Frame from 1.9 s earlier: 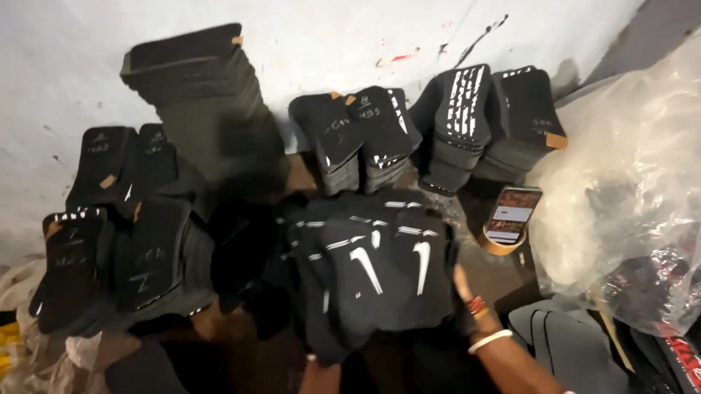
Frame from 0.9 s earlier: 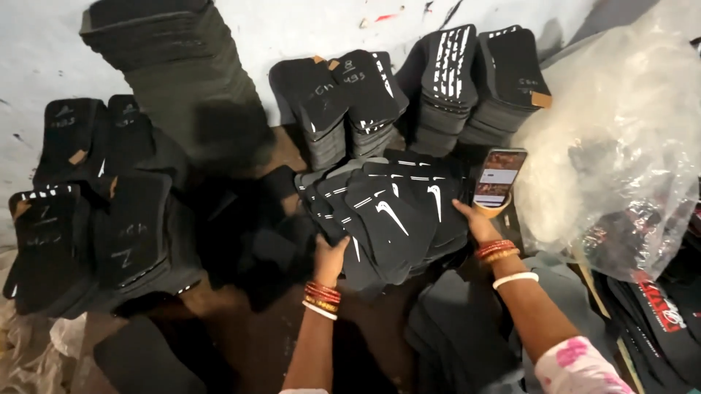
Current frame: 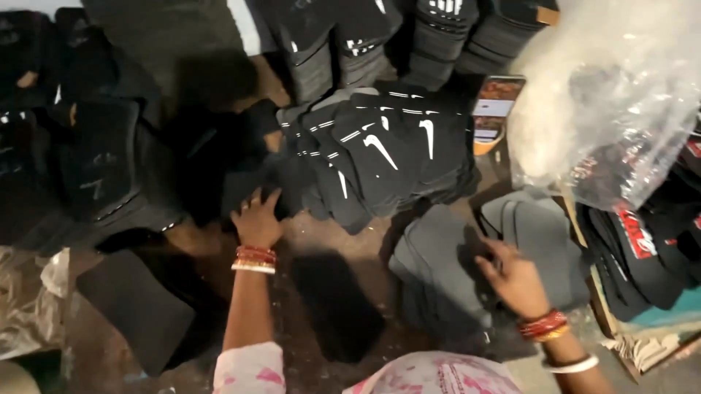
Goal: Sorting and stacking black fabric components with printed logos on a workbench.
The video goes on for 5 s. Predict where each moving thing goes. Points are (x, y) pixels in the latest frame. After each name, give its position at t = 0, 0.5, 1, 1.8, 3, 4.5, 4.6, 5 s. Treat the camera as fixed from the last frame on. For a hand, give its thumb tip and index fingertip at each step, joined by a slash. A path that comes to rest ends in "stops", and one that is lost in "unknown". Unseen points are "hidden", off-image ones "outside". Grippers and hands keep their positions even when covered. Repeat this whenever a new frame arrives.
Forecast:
stack of plain dark fabric pieces: (440, 270) (426, 275) (433, 255) (403, 260) (392, 269) hidden hidden hidden
stack of plain grey fabric pieces: (537, 246) (537, 246) (537, 246) (537, 246) (537, 246) (537, 246) (507, 239) (481, 241)
loose heap of dark grey fabric pieces: (261, 188) (259, 204) stops
left hand: (293, 224)/(278, 190) (413, 292)/(400, 291) (433, 276)/(411, 262) (372, 267)/(378, 248) (397, 267)/(396, 253) unknown
right hand: (485, 257)/(488, 239) (443, 286)/(453, 266) (437, 272)/(447, 260) (425, 269)/(404, 228) (432, 271)/(416, 252) (457, 270)/(459, 261) (505, 236)/(524, 224) (487, 228)/(520, 216)

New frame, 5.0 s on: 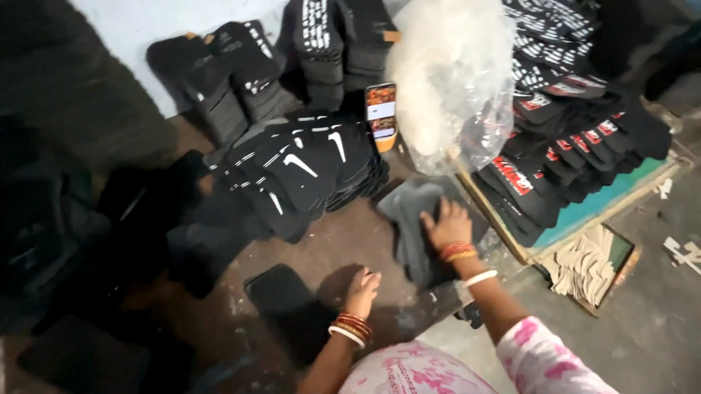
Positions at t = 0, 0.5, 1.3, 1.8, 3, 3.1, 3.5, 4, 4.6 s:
stack of plain grey fabric pieces: (422, 228) (408, 247) (392, 245) (390, 276) (385, 270) (385, 253) (362, 279) (62, 333) (34, 393)
left hand: (374, 279)/(366, 269) (388, 276)/(370, 265) (374, 281)/(323, 255) (379, 293)/(345, 254) (365, 279)/(351, 254) (370, 273)/(355, 249) (342, 271)/(336, 243) (43, 314)/outside (252, 365)/(247, 355)
right hand: (423, 214)/(446, 197) (430, 212)/(457, 195) (414, 261)/(416, 230) (434, 267)/(412, 240) (429, 269)/(422, 233) (426, 269)/(420, 233) (422, 266)/(416, 236) (215, 300)/(213, 276) (217, 301)/(225, 281)

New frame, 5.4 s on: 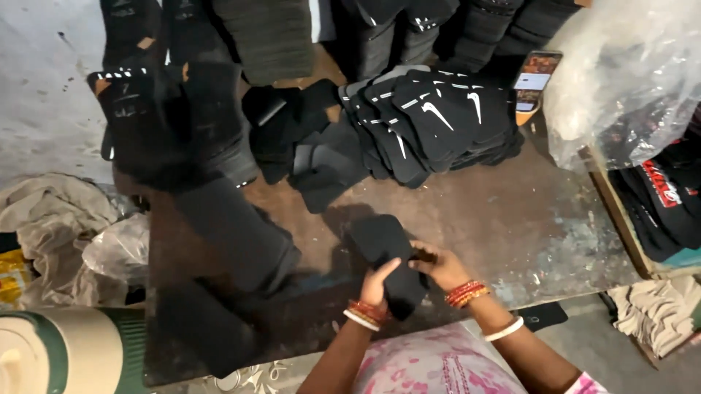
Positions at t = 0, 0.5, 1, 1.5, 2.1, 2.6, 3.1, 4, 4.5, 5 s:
thin stack of plain black fabric pieces: (388, 260) (393, 265) (411, 273) (435, 278) (433, 281) (415, 276) (431, 275) (408, 281) (433, 276) (443, 278)
single dark grey fabric piece: hidden hidden hidden (527, 249) (536, 258) (553, 260) stops
left hand: (397, 261)/(398, 252) (401, 274)/(410, 262) (411, 296)/(431, 279) (430, 302)/(451, 270) (436, 304)/(450, 271) (433, 297)/(438, 281) (436, 302)/(441, 290) (399, 280)/(424, 263) (421, 284)/(435, 277) (410, 271)/(434, 267)
right hand: (411, 266)/(409, 248) (429, 278)/(428, 256) (447, 287)/(453, 257) (536, 263)/(550, 234) (546, 265)/(560, 240) (499, 285)/(504, 259) (456, 300)/(470, 267) (490, 283)/(502, 284) (459, 303)/(474, 269) (479, 285)/(474, 261)

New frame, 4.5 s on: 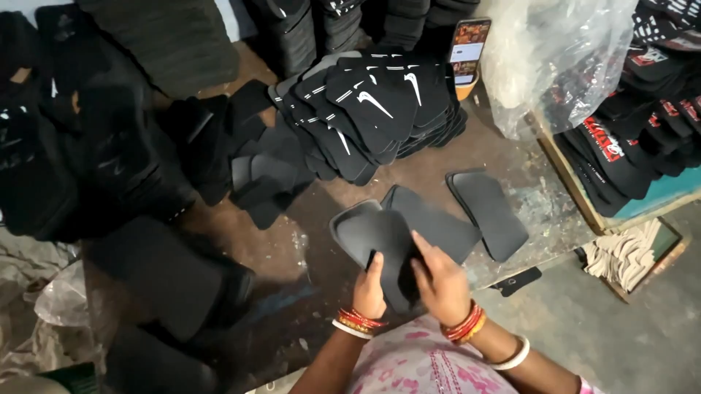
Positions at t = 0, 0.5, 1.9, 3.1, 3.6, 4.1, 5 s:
thin stack of plain black fabric pieces: (376, 250) (384, 250) (355, 266) (362, 254) (400, 243) (419, 214) (419, 214)
loose heap of dark grey fabric pieces: (268, 178) (268, 178) (268, 178) (268, 178) (268, 178) (221, 143) (256, 186)
left hand: (377, 257)/(391, 248) (367, 246)/(391, 237) (351, 267)/(348, 263) (366, 269)/(362, 290) (388, 253)/(383, 274) (282, 171)/(247, 141) (304, 178)/(293, 164)
right hand: (408, 270)/(416, 235) (430, 248)/(420, 226) (416, 232)/(414, 211) (415, 250)/(422, 246) (464, 234)/(472, 208) (411, 222)/(407, 205) (322, 155)/(309, 145)

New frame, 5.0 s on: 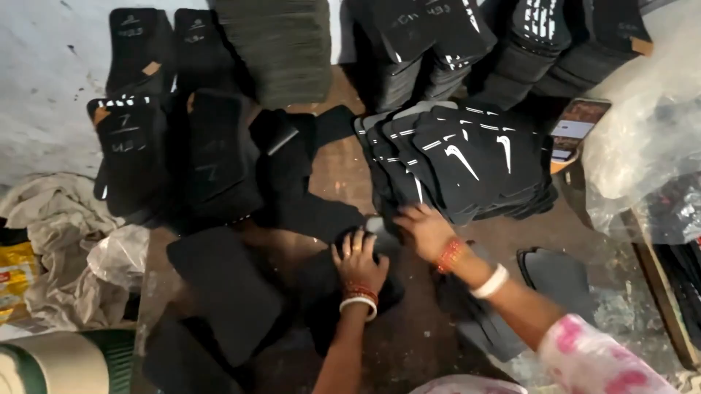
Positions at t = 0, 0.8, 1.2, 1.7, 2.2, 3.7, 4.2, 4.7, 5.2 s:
pile of black pieces with white swoosh logos: (460, 164) (487, 171) (497, 165) (489, 152) (490, 277) stops
loose heap of dark grey fabric pieces: (350, 279) outside stops
loose heap of black fabric pieces: (294, 148) (294, 148) (294, 148) (320, 127) (330, 167) (340, 389) stops
left hand: (381, 253)/(372, 235) (411, 222)/(400, 212) (429, 166)/(429, 184) (348, 152)/(317, 116) (350, 187)/(351, 167) (418, 384)/(415, 366) outside (396, 389)/(394, 392) outside
right hand: (407, 236)/(396, 222) (455, 171)/(462, 169) (452, 181)/(451, 181) (424, 202)/(419, 189) (418, 210)/(410, 198) outside/(450, 390) outside outside/(547, 385) outside

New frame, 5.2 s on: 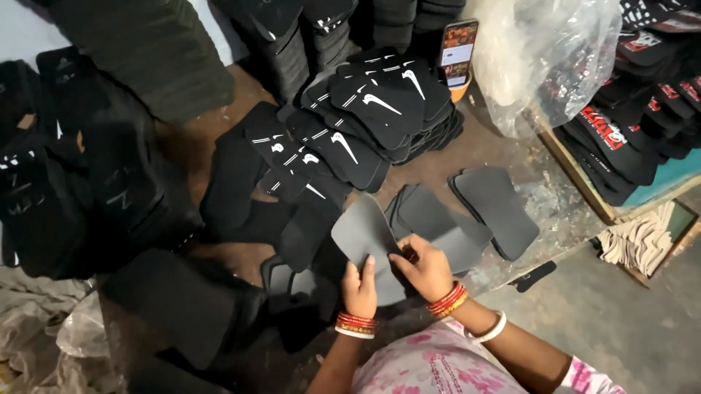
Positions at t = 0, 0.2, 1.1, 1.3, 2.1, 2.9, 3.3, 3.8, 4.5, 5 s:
loose heap of dark grey fabric pieces: (298, 290) (298, 290) (298, 290) (298, 290) (298, 290) (298, 290) (296, 256) (263, 286) stops
creased grey fabric piece: (370, 243) (386, 231) (427, 203) stops
creased black fabric piece: hidden hidden (397, 288) (396, 275) (401, 257) (468, 218) (494, 196) (478, 217) stops
bent dark grey fabric piece: hidden hidden hidden hidden hidden hidden (309, 250) (309, 250) (344, 274) (349, 243)
left hand: (367, 260)/(367, 254) (383, 275)/(365, 242) (377, 262)/(372, 268) (368, 258)/(366, 265) (366, 239)/(360, 228) (341, 233)/(329, 211) (277, 268)/(269, 259) (294, 288)/(297, 281) (312, 259)/(307, 252) (342, 269)/(344, 248)
right hand: (392, 256)/(402, 248) (403, 239)/(413, 236) (442, 233)/(441, 217) (417, 258)/(421, 250) (413, 238)/(415, 231) (473, 218)/(475, 199) (501, 190)/(513, 180) (398, 225)/(392, 212) (357, 270)/(349, 255) (382, 268)/(370, 275)

